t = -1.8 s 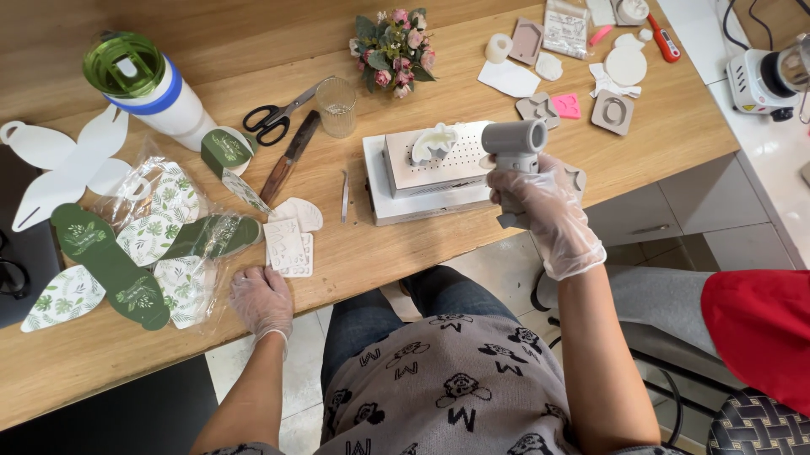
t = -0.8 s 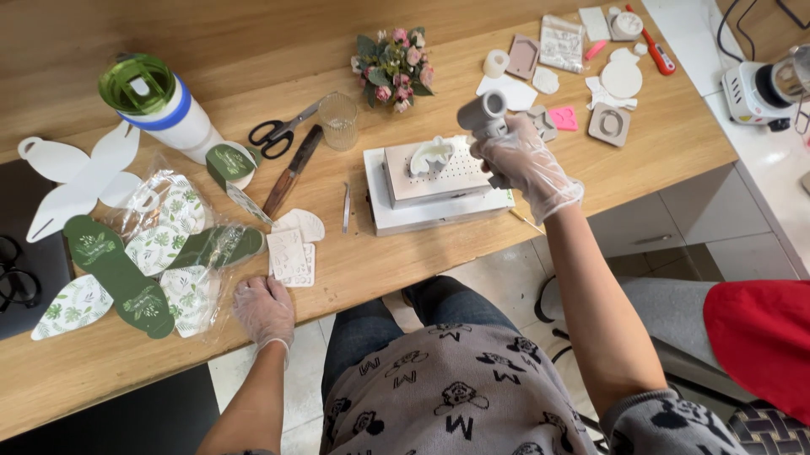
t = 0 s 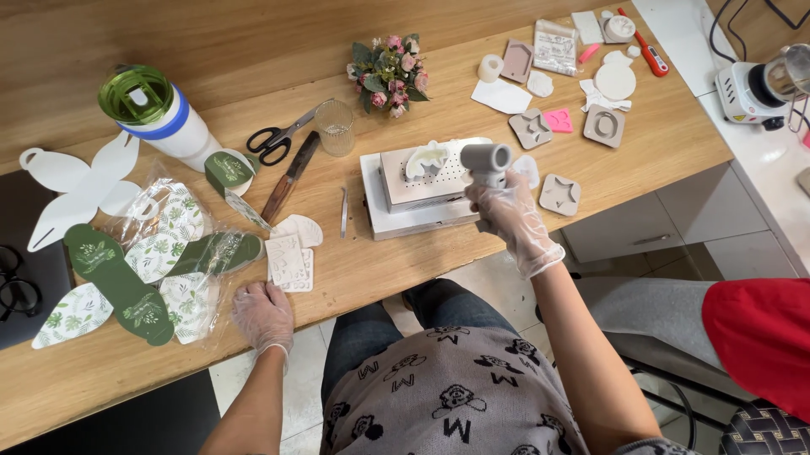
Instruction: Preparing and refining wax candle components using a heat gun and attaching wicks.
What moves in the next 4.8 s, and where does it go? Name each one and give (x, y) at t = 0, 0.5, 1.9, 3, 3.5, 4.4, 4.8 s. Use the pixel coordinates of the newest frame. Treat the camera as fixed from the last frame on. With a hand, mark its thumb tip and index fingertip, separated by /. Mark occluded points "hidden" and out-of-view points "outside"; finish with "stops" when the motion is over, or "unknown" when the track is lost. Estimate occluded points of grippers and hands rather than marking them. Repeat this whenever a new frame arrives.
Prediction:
gray handheld mini blower fan: (487, 171) (465, 194) (413, 211) (420, 197) (413, 207) (427, 195) (435, 193)
right hand: (465, 190)/(472, 178) (448, 200)/(452, 195) (420, 230)/(420, 201) (426, 218)/(429, 187) (421, 226)/(422, 199) (432, 215)/(436, 187) (440, 211)/(444, 186)

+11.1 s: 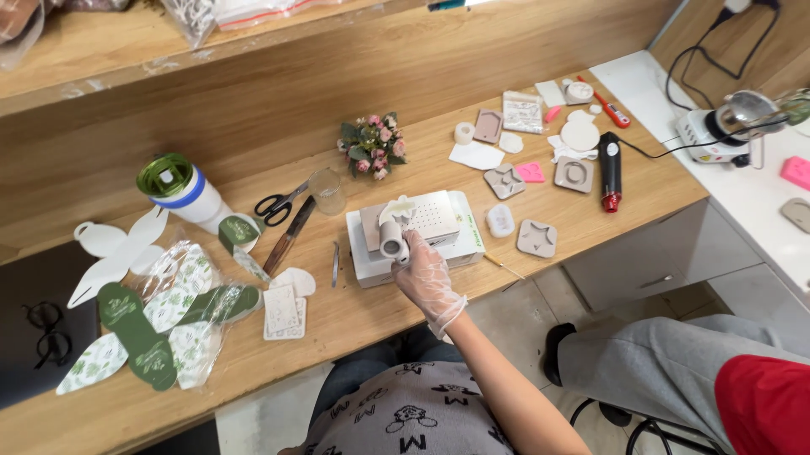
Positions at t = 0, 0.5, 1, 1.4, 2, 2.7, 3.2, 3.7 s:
gray handheld mini blower fan: (395, 244) (409, 250) (410, 252) (401, 251) (424, 239) (429, 213) stops
right hand: (396, 261)/(397, 241) (409, 262)/(409, 247) (410, 272)/(411, 249) (401, 268)/(401, 249) (419, 251)/(419, 236) (416, 231)/(416, 212) (414, 230)/(422, 218) (420, 228)/(419, 220)

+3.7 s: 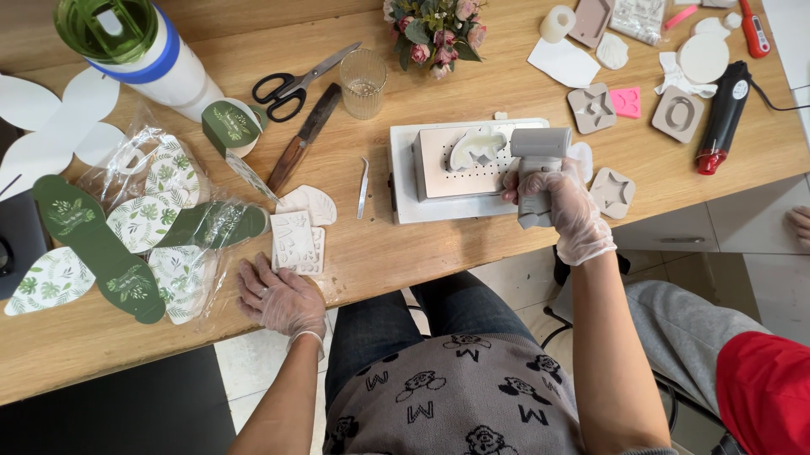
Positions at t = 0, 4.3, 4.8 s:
gray handheld mini blower fan: (538, 166) (560, 184) (558, 176)
left hand: (285, 267)/(260, 254) (270, 396)/(275, 391) (492, 239)/(478, 223)
right hand: (518, 188)/(516, 173) (535, 212)/(535, 181) (530, 217)/(535, 188)

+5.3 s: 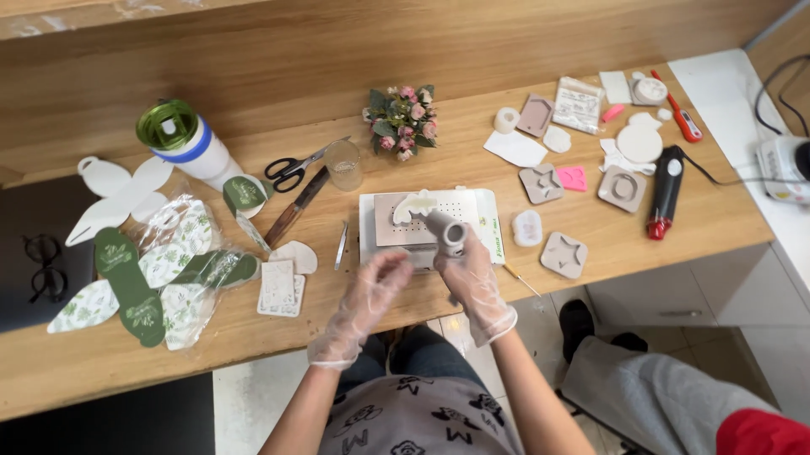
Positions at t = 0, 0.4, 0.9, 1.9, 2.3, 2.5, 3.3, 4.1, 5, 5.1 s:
gray handheld mini blower fan: (448, 236) (394, 259) (215, 315) (187, 296) (130, 306) (128, 311) (124, 310) (374, 281) (441, 237) (431, 242)
left hand: (414, 269)/(409, 257) (394, 308)/(395, 265) (219, 350)/(230, 325) (176, 334)/(207, 309) (116, 331)/(153, 296) (99, 338)/(154, 317) (102, 325)/(164, 318) (255, 313)/(288, 296) (429, 231)/(424, 176) (431, 229)/(425, 178)
right hand: (436, 257)/(439, 235) (378, 268)/(381, 250) (297, 330)/(299, 319) (165, 308)/(178, 296) (112, 315)/(121, 303) (126, 314)/(135, 310) (94, 326)/(113, 312) (359, 276)/(368, 275) (418, 263)/(426, 245) (414, 263)/(422, 244)

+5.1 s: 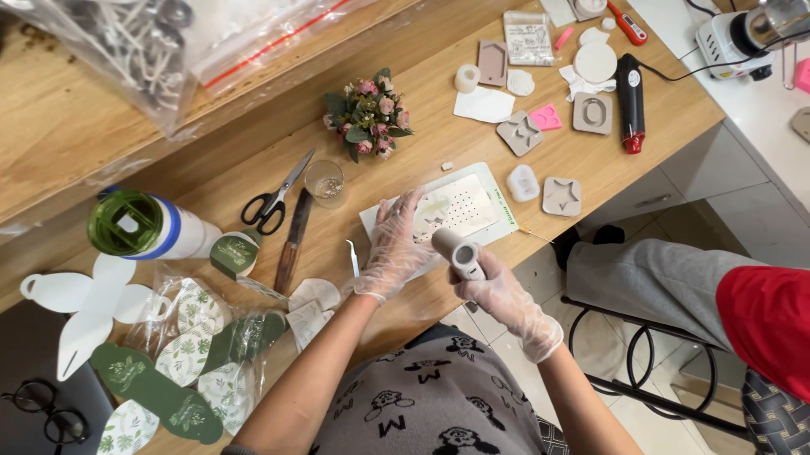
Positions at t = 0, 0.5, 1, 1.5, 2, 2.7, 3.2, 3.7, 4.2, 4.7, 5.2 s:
gray handheld mini blower fan: (462, 259) (470, 253) (472, 251) (491, 243) (325, 303) (239, 384) (324, 323) (513, 233) (480, 210) stops
left hand: (450, 240)/(424, 188) (440, 243)/(421, 197) (440, 243)/(428, 194) (435, 248)/(420, 195) (335, 332)/(339, 294) (248, 395)/(249, 364) (335, 321)/(349, 313) (467, 257)/(434, 211) (442, 237)/(431, 195) (443, 233)/(433, 194) (444, 242)/(423, 189)
right hand: (455, 287)/(452, 263) (465, 287)/(459, 266) (467, 286)/(459, 263) (474, 280)/(468, 260) (326, 353)/(321, 298) (244, 433)/(210, 372) (328, 376)/(340, 294) (496, 226)/(505, 218) (471, 202)/(489, 190) (476, 201)/(483, 193) (492, 199)/(501, 187)

